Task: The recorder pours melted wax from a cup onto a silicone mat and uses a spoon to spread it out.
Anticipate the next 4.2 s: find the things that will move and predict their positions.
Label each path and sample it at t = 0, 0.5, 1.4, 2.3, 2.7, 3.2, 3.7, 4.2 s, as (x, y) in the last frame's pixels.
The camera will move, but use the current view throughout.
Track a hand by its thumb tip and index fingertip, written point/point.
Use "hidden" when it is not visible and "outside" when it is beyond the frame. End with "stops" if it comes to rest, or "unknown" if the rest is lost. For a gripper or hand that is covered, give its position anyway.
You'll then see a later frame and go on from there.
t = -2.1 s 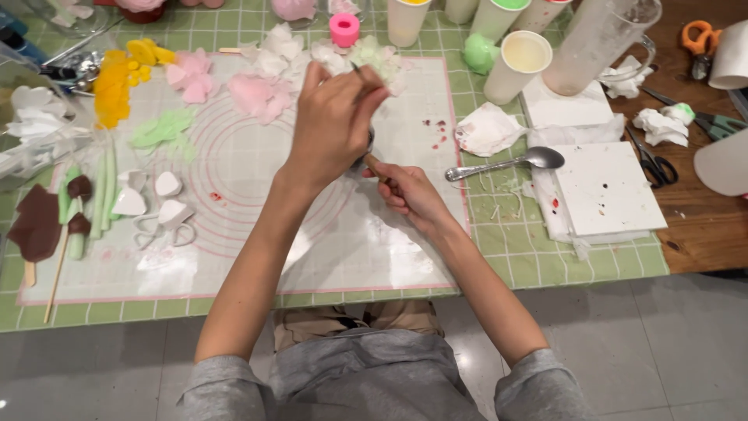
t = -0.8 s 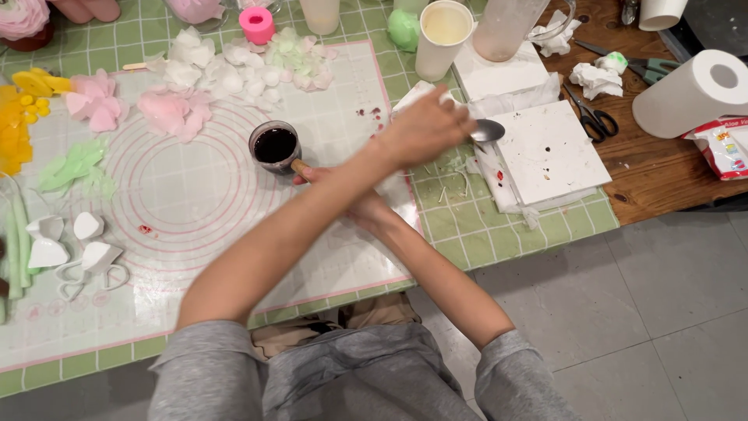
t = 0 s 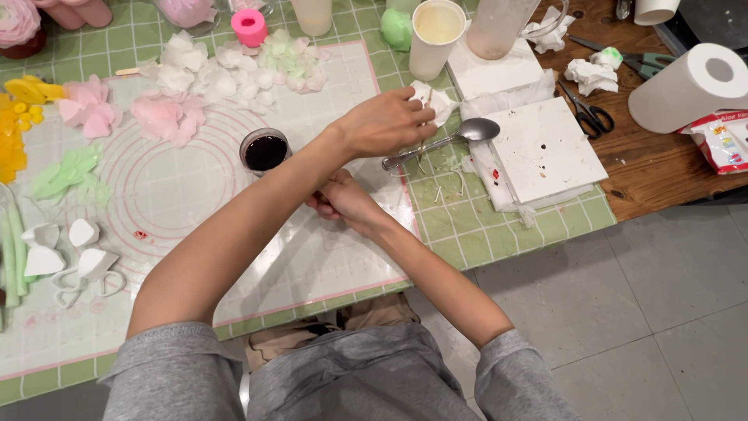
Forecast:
small glass cup with wooden handle: (265, 152) (268, 156) (269, 153) (228, 154) (218, 159) (234, 161) (222, 155) (194, 174)
metal spoon: (450, 139) (450, 139) (459, 129) (64, 201) (72, 206) (77, 208) (75, 210) (70, 212)
thin wooden skewer with dark tip: (425, 103) (478, 107) (454, 113) stops
left hand: (411, 137)/(415, 132) (466, 110)/(469, 107) (430, 141)/(435, 129) (95, 249)/(106, 244) (102, 250)/(111, 247) (104, 253)/(112, 249) (102, 254)/(110, 250) (97, 257)/(106, 250)
right hand: (311, 182)/(312, 194) (300, 180)/(289, 191) (302, 180)/(293, 190) (269, 177)/(265, 188) (259, 180)/(255, 190) (273, 182)/(269, 191) (262, 174)/(260, 184) (236, 190)/(239, 200)

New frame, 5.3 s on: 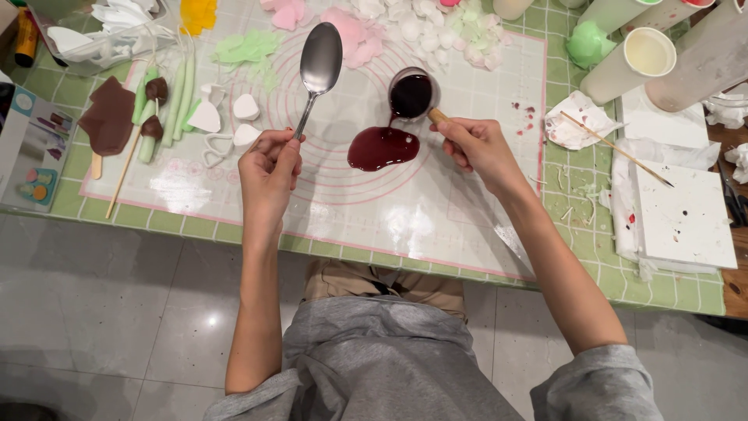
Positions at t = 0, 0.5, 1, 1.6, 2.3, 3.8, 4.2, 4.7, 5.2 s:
small glass cup with wooden handle: (413, 95) (383, 101) (430, 108) (428, 121) (564, 121) (582, 137) stops
metal spoon: (312, 95) (311, 97) (320, 99) (332, 107) (339, 157) (370, 184) (380, 154) (377, 182) (355, 144)
left hand: (296, 141)/(300, 138) (295, 143)/(300, 140) (302, 143)/(306, 142) (316, 154)/(313, 147) (310, 180)/(305, 167) (339, 192)/(342, 182) (354, 162)/(356, 153) (345, 187)/(350, 179) (329, 158)/(330, 149)
right hand: (444, 124)/(434, 132) (418, 130)/(408, 140) (460, 138)/(450, 145) (458, 153)/(447, 159) (583, 155)/(558, 160) (636, 153)/(622, 169) (515, 132)/(506, 149) (504, 121)/(490, 145) (503, 125)/(490, 149)

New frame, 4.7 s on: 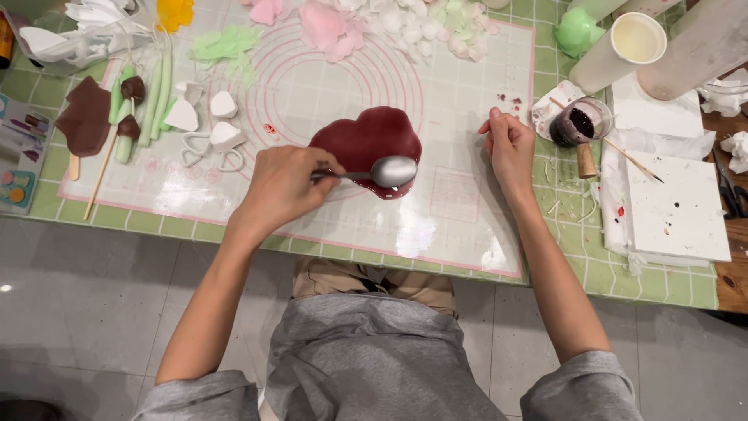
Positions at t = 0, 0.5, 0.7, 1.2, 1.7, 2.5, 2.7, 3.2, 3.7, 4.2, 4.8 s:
metal spoon: (365, 175) (341, 136) (337, 136) (343, 132) (292, 130) (275, 158) (300, 176) (287, 156) (279, 158) (346, 196) (309, 175)
left hand: (331, 181)/(336, 173) (315, 152)/(316, 143) (313, 151)/(312, 141) (320, 143)/(322, 135) (270, 149)/(268, 139) (251, 178)/(247, 170) (270, 191)/(268, 183) (262, 173)/(262, 165) (254, 176)/(251, 167) (318, 210)/(320, 201) (294, 201)/(295, 192)

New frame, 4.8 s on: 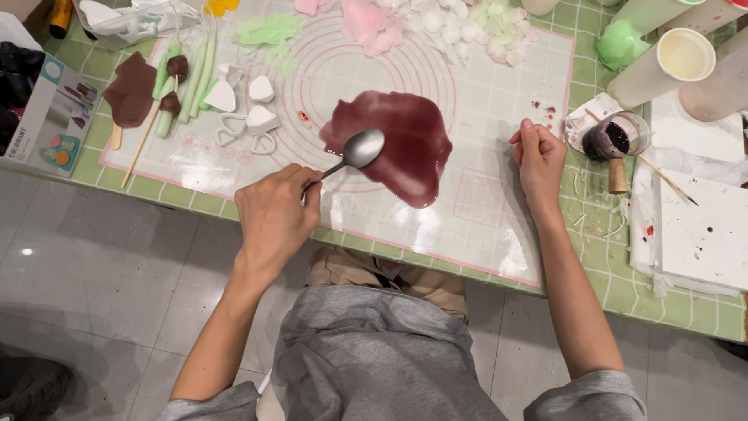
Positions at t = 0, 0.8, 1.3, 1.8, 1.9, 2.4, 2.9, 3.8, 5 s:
metal spoon: (339, 166) (371, 196) (387, 178) (391, 188) (403, 158) (400, 186) (328, 117) (293, 132) (294, 125)
left hand: (321, 190)/(323, 181) (337, 206)/(338, 197) (358, 186)/(360, 176) (359, 189)/(364, 180) (373, 162)/(378, 155) (368, 186)/(371, 179) (305, 129)/(304, 120) (262, 150)/(259, 140) (265, 139)/(265, 129)
right hand: (527, 121)/(514, 145) (526, 121)/(513, 146) (527, 122)/(512, 147) (525, 123)/(511, 147) (524, 123)/(511, 147) (525, 123)/(510, 148) (524, 123)/(510, 147) (525, 123)/(512, 147) (620, 175)/(627, 174)

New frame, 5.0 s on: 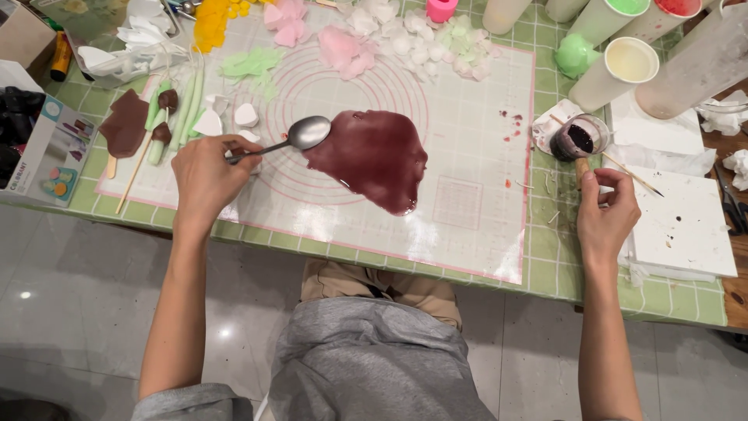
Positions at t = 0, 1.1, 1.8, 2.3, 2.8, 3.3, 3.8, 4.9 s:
metal spoon: (283, 144) (282, 133) (510, 134) (574, 127) (573, 128) (567, 116) (565, 100) (571, 120)
left hand: (256, 158)/(255, 149) (249, 154)/(249, 145) (473, 145)/(479, 149) (549, 125)/(558, 121) (548, 125)/(554, 118) (548, 101)/(561, 93) (534, 81)/(547, 83) (533, 116)/(561, 111)
right hand: (590, 173)/(597, 172) (575, 178)/(588, 174) (595, 175)/(604, 169) (598, 172)/(609, 165) stops

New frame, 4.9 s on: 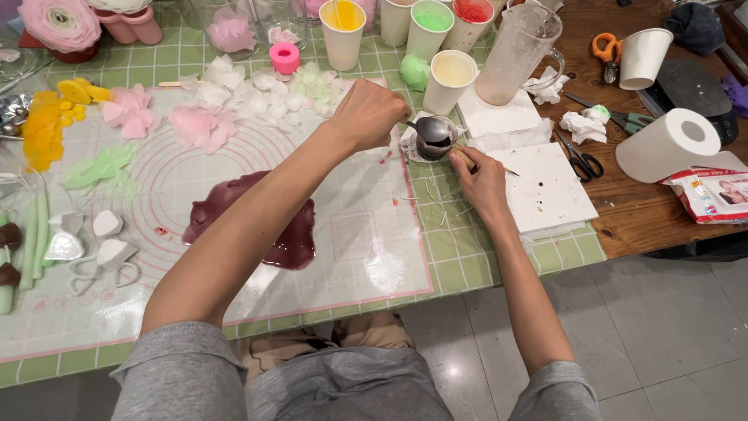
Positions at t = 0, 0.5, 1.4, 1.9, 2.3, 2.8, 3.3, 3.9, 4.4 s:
metal spoon: (413, 124) (398, 121) (415, 124) (410, 124) (394, 120) (397, 100) (413, 126) (413, 136) (410, 125)
left hand: (382, 130)/(401, 119) (365, 121)/(385, 118) (386, 110)/(398, 113) (382, 110)/(395, 112) (362, 106)/(377, 108) (360, 96)/(373, 94) (383, 140)/(395, 132) (386, 154)/(393, 148) (382, 138)/(391, 128)

